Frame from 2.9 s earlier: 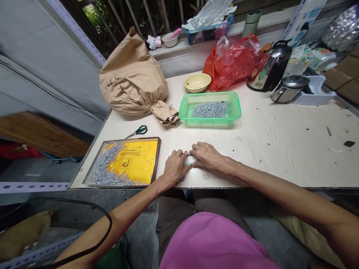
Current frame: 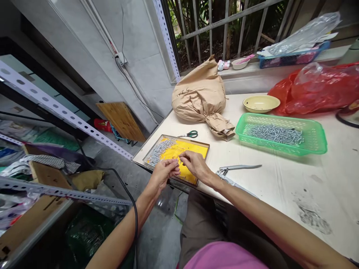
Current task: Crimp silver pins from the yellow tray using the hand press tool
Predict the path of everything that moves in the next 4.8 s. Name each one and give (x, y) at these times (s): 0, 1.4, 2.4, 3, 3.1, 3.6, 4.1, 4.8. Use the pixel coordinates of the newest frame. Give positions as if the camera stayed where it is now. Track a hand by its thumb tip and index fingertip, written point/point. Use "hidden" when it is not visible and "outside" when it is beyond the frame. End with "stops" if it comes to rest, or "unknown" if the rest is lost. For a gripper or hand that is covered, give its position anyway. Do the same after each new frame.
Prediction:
silver hand press pliers: (231, 178) (240, 176) (241, 179) (243, 180) (244, 177) (253, 175) (252, 172) (239, 178)
small silver pin: (178, 158) (224, 176) (226, 186) (228, 184) hidden hidden hidden hidden
left hand: (180, 162)/(178, 162) (227, 179)/(221, 182) (232, 187)/(224, 190) (231, 183)/(225, 183) (237, 186)/(236, 177) (249, 182)/(249, 172) (248, 179)/(249, 168) (273, 238)/(266, 225)
right hand: (181, 158)/(178, 159) (249, 184)/(250, 186) (248, 190)/(242, 161) (250, 187)/(252, 176) (249, 186)/(250, 175) (258, 182)/(259, 176) (256, 178)/(257, 171) (225, 185)/(227, 189)

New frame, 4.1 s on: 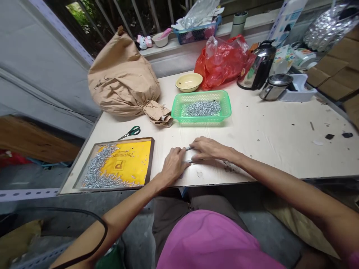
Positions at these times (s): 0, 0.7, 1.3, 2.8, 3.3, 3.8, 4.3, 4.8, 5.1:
silver hand press pliers: (188, 156) (182, 166) (177, 168) (166, 165) (182, 162) (180, 159) (184, 165) stops
small silver pin: hidden hidden hidden hidden (172, 166) (173, 171) (175, 175) stops
left hand: (189, 163)/(188, 152) (207, 206)/(204, 196) (134, 184)/(136, 183) (194, 182)/(196, 176) (175, 166)/(171, 169) (177, 173)/(174, 173) (178, 174)/(174, 177) (179, 174)/(174, 178) (179, 176)/(175, 181)
right hand: (193, 160)/(193, 153) (172, 177)/(175, 180) (170, 176)/(173, 183) (153, 154)/(142, 153) (197, 141)/(191, 137) (173, 168)/(171, 172) (196, 172)/(192, 165) (201, 168)/(193, 165) (200, 169)/(192, 166)

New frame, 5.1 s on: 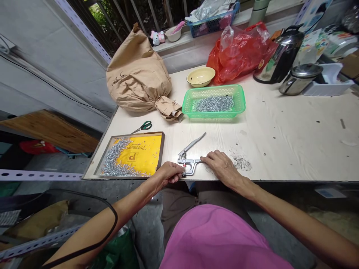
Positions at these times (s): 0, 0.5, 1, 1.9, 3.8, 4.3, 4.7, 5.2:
silver hand press pliers: (193, 159) (193, 160) (193, 158) (202, 156) (188, 165) stops
pile of loose silver pins: (113, 162) (113, 162) (113, 162) (113, 162) (113, 162) (122, 175) (127, 167) (112, 167)
left hand: (188, 169)/(183, 173) (189, 170)/(184, 173) (188, 168)/(182, 176) (202, 159)/(201, 156) (134, 152)/(128, 145) (127, 153)/(127, 146) (121, 156)/(119, 150) (144, 159)/(141, 148)
right hand: (209, 163)/(201, 160) (206, 167)/(197, 141) (204, 162)/(204, 149) (206, 156)/(207, 155) unknown

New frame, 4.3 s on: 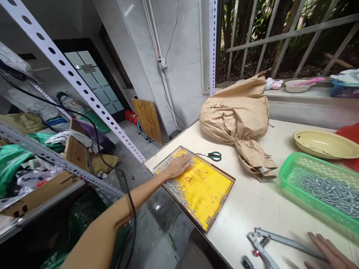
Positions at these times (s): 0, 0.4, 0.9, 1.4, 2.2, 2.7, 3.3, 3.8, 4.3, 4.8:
pile of loose silver pins: (175, 183) (182, 180) (177, 172) (178, 174) (173, 172) stops
left hand: (190, 166)/(191, 158) (184, 166)/(183, 157) (204, 187)/(204, 171) (194, 178)/(197, 173) (193, 173)/(196, 170) (203, 176)/(203, 177) (193, 180)/(194, 181) (193, 181)/(196, 183) (201, 186)/(199, 186) (200, 189)/(198, 192)

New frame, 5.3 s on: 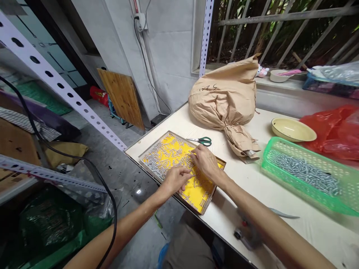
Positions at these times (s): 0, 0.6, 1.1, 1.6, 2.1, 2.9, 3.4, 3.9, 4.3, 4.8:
left hand: (192, 175)/(193, 174) (192, 169)/(192, 171) (191, 176)/(190, 181) (185, 171)/(186, 169) (181, 165)/(182, 165) (175, 162)/(178, 164) (185, 167)/(184, 172) (193, 189)/(194, 198) (181, 175)/(184, 168) (179, 168)/(178, 167)
right hand: (193, 155)/(193, 156) (193, 162)/(189, 163) (191, 173)/(188, 173) (181, 151)/(179, 151) (183, 159)/(180, 160) (173, 150)/(173, 151) (185, 163)/(181, 162) (197, 187)/(193, 188) (198, 166)/(193, 167) (196, 168)/(194, 171)

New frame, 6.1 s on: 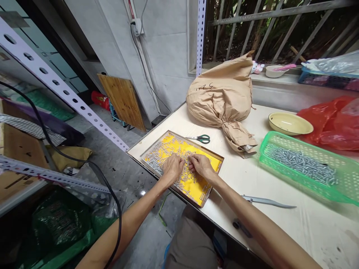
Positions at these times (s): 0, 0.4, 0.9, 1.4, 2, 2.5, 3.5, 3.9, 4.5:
left hand: (184, 160)/(182, 165) (185, 160)/(184, 163) (178, 158)/(178, 159) (185, 159)/(184, 160) (184, 158)/(185, 160) (179, 166)/(180, 166) (190, 177)/(189, 181) (181, 165)/(182, 166) (183, 165)/(184, 166)
right hand: (189, 157)/(188, 163) (193, 158)/(188, 158) (184, 160)/(188, 162) (184, 154)/(187, 160) (188, 153)/(187, 158) (194, 161)/(191, 161) (190, 172)/(188, 175) (197, 168)/(194, 163) (200, 167)/(196, 166)

